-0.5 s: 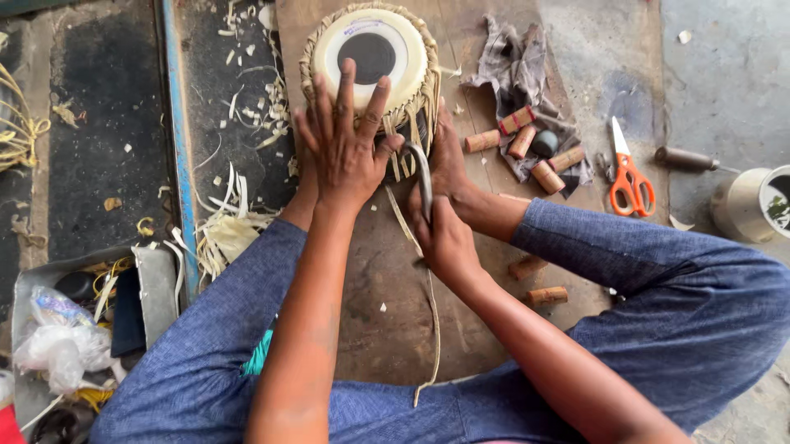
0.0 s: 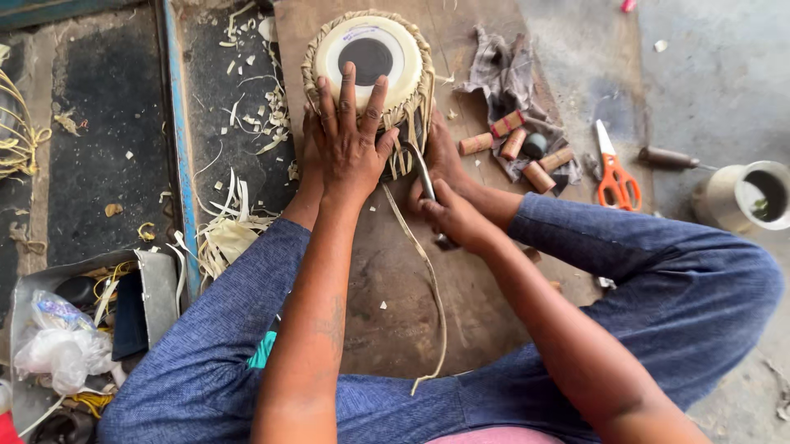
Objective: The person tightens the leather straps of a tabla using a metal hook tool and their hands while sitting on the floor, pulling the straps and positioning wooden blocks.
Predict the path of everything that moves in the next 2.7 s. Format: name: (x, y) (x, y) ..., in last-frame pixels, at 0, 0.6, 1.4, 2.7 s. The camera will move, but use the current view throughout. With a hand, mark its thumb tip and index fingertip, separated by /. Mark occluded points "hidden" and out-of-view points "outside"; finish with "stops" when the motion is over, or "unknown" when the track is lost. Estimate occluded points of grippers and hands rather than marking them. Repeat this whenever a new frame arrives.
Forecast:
metal hook tool: (426, 184) (419, 175) (418, 200) (416, 163)
small tabla with leather straps: (368, 80) (366, 99) (374, 111) (368, 62)
left hand: (401, 135)/(384, 80) (394, 139)/(371, 78) (385, 174)/(321, 135) (393, 110)/(363, 103)
right hand: (421, 207)/(426, 201) (411, 218)/(414, 218) (414, 215)/(411, 236) (399, 191)/(404, 221)

